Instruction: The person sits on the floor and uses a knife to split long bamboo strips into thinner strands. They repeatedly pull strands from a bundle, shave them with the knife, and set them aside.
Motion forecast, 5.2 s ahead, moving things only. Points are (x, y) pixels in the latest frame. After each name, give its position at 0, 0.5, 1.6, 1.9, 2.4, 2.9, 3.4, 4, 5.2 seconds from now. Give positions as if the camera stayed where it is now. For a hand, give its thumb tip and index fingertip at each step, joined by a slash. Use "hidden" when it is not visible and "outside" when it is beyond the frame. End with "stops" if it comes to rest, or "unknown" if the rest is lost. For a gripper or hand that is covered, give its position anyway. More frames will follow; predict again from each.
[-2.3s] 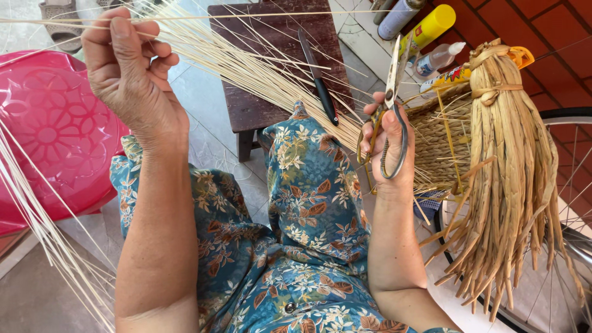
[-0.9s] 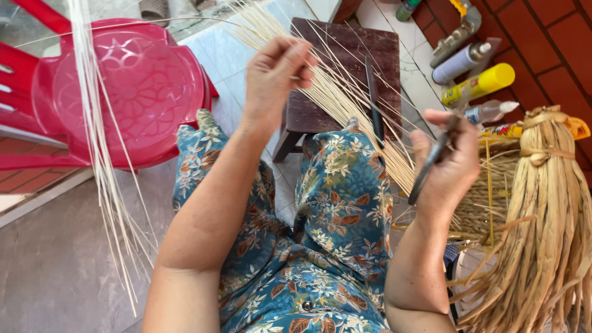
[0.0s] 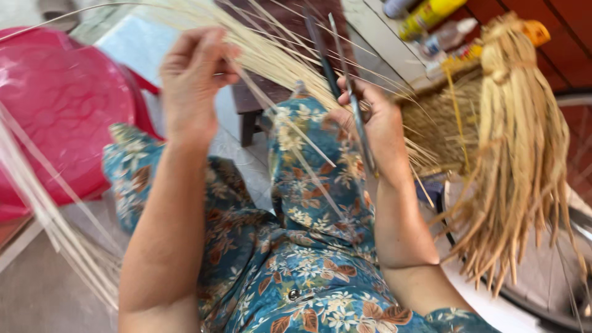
metal scissors: (353, 100) (464, 88) stops
black-handled knife: (322, 54) (322, 54) (322, 54) (322, 54) (322, 54) (322, 54) (322, 43) (306, 119) (261, 155)
thin bamboo strip: (217, 51) (220, 46) (255, 69) (230, 71) (162, 63) (198, 64) (226, 104) (242, 159) (261, 174)
thin bamboo strip: (245, 81) (242, 91) (262, 79) (270, 68) (293, 68) (280, 65) (271, 106) stops
left hand: (213, 35)/(220, 34) (214, 33)/(219, 35) (261, 61)/(266, 71) (230, 55)/(240, 61) (145, 36)/(157, 26) (192, 41)/(197, 29) (226, 82)/(235, 69) (235, 209)/(249, 194) (243, 225)/(254, 217)
right hand: (333, 116)/(344, 87) (456, 98)/(476, 80) (253, 22)/(246, 27) (267, 27)/(258, 32) (298, 28)/(294, 20) (284, 52)/(292, 38) (325, 67)/(333, 43) (315, 118)/(301, 79) (278, 161)/(265, 119)

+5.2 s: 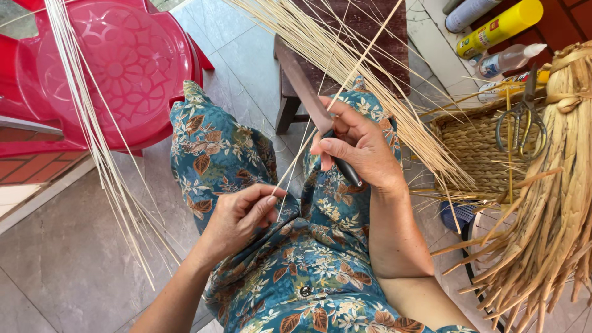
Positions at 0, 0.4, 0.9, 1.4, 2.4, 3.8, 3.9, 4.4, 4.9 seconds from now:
black-handled knife: (322, 122) (331, 124) (371, 111) (404, 108) (350, 125) (327, 126) (279, 141) (255, 149) (395, 103)
thin bamboo strip: (301, 153) (293, 150) (287, 167) (256, 160) (274, 159) (147, 145) (105, 142) (94, 106) hidden
left hand: (273, 197)/(284, 193) (274, 172)/(282, 166) (257, 191)/(267, 189) (239, 182)/(248, 180) (253, 184)/(261, 180) (146, 160)/(156, 153) (89, 129)/(104, 121) (89, 70)/(63, 60) (325, 142)/(303, 117)
right hand: (324, 142)/(320, 99) (327, 144)/(323, 108) (362, 132)/(358, 101) (409, 114)/(412, 75) (353, 129)/(363, 82) (395, 96)/(400, 71) (373, 102)/(374, 79) (361, 109)/(354, 87) (397, 96)/(383, 77)

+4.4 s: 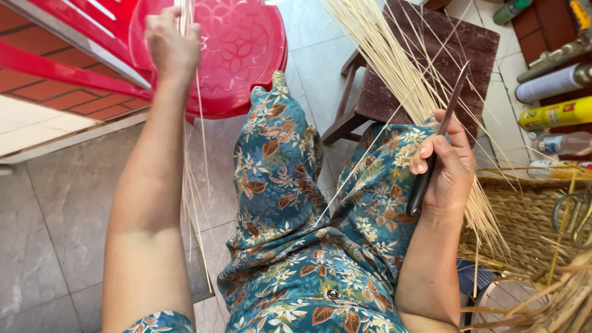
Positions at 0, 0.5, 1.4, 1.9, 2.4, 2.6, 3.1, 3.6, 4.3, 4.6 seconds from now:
black-handled knife: (439, 139) (471, 143) (408, 150) (399, 155) (493, 164) (521, 174) (525, 170) (397, 161) (522, 180) (572, 213)
thin bamboo strip: (390, 118) (390, 118) (374, 144) (370, 144) (356, 147) (347, 148) (299, 121) (371, 144) (357, 148) (282, 138)
left hand: (194, 22)/(177, 6) (387, 157)/(373, 127) (327, 181)/(337, 181) (336, 170)/(342, 163) (269, 163)/(278, 157) (251, 160)/(260, 155) (266, 147)/(277, 146) (323, 165)/(330, 163) (266, 156)/(274, 149) (254, 151)/(262, 147)
right hand: (441, 137)/(441, 115) (485, 136)/(476, 114) (411, 144)/(409, 121) (400, 152)/(398, 134) (497, 150)/(500, 137) (530, 160)/(535, 147) (535, 162)/(546, 135) (394, 161)/(393, 135) (535, 166)/(543, 149) outside

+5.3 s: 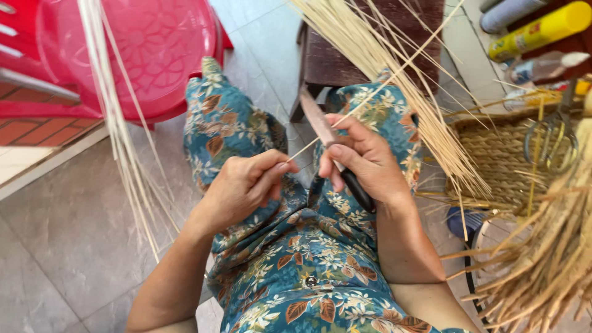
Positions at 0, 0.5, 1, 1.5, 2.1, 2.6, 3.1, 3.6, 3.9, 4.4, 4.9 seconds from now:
black-handled knife: (331, 143) (360, 130) (338, 143) (367, 131) (352, 137) (388, 120) (429, 113) (475, 111) (314, 136) (431, 107) (318, 147)
thin bamboo strip: (310, 145) (312, 135) (311, 138) (312, 140) (310, 143) (302, 138) (265, 147) (227, 121) (290, 129) (310, 127) (328, 122)
left hand: (283, 166)/(292, 169) (267, 163)/(278, 164) (289, 152)/(295, 146) (272, 161)/(279, 154) (282, 164)/(289, 154) (246, 162)/(256, 155) (208, 168)/(217, 157) (206, 141)/(220, 136) (274, 140)/(282, 136) (253, 151)/(262, 154) (295, 146)/(301, 136)
right hand: (331, 147)/(323, 119) (359, 131)/(354, 110) (338, 144)/(332, 119) (368, 131)/(364, 109) (354, 141)/(348, 117) (390, 121)/(388, 99) (430, 107)/(429, 86) (481, 89)/(508, 54) (315, 143)/(311, 109) (430, 95)/(436, 77) (320, 153)/(313, 121)

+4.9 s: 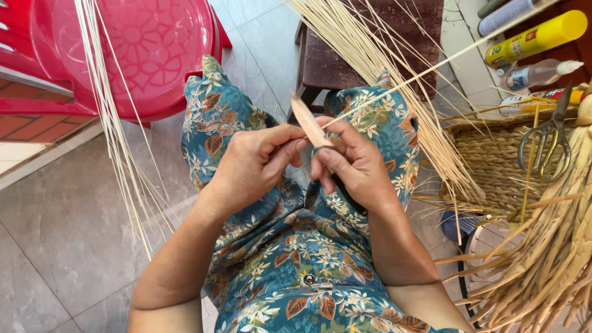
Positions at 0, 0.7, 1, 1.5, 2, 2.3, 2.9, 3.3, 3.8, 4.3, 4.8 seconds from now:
black-handled knife: (322, 146) (444, 109) (336, 143) (330, 140) (426, 113) (337, 145) (341, 144) (437, 117) (334, 149) (361, 134) (360, 131)
thin bamboo strip: (333, 121) (326, 115) (344, 112) (342, 113) (351, 114) (310, 120) (362, 100) (329, 112) (361, 96) (316, 132) (131, 137)
left hand: (299, 144)/(306, 134) (259, 143)/(268, 140) (302, 134)/(311, 128) (298, 136)/(301, 131) (273, 144)/(278, 140) (293, 130)/(297, 127) (290, 145)/(293, 140) (263, 143)/(265, 140) (297, 146)/(300, 143) (270, 159)/(275, 149) (142, 137)/(145, 130)
right hand: (324, 153)/(318, 120) (452, 90)/(454, 72) (343, 147)/(341, 111) (330, 141)/(329, 114) (426, 102)/(431, 79) (339, 150)/(340, 110) (339, 141)/(334, 120) (436, 104)/(445, 72) (331, 143)/(327, 117) (358, 125)/(356, 104) (358, 123)/(355, 98)

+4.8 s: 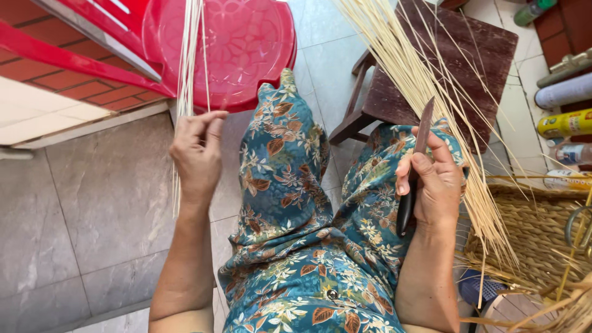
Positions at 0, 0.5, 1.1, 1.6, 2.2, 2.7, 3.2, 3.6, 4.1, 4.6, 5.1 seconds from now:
black-handled knife: (416, 162) (414, 163) (430, 157) (525, 120) (520, 101) (577, 141) (497, 112) (470, 102) (467, 268) (429, 239) hidden
thin bamboo strip: (207, 116) (184, 117) hidden hidden hidden hidden hidden hidden hidden hidden hidden
thin bamboo strip: hidden hidden hidden hidden hidden (539, 152) (484, 130) (433, 110) (440, 207) (427, 210) hidden
left hand: (217, 118)/(220, 112) (179, 128)/(177, 122) (225, 86)/(219, 61) (398, 91)/(405, 86) (394, 85)/(400, 82) (394, 86)/(400, 83) (414, 113)/(418, 116) (409, 127)/(414, 129) (393, 92)/(394, 91) (406, 70)/(410, 72) (409, 70)/(415, 71)
right hand: (417, 154)/(418, 130) (412, 153)/(411, 132) (436, 151)/(431, 131) (511, 126)/(512, 118) (505, 108)/(511, 107) (563, 112)/(559, 114) (488, 87)/(479, 90) (472, 72)/(459, 70) (446, 253)/(441, 250) (424, 244)/(418, 244) (515, 94)/(533, 86)

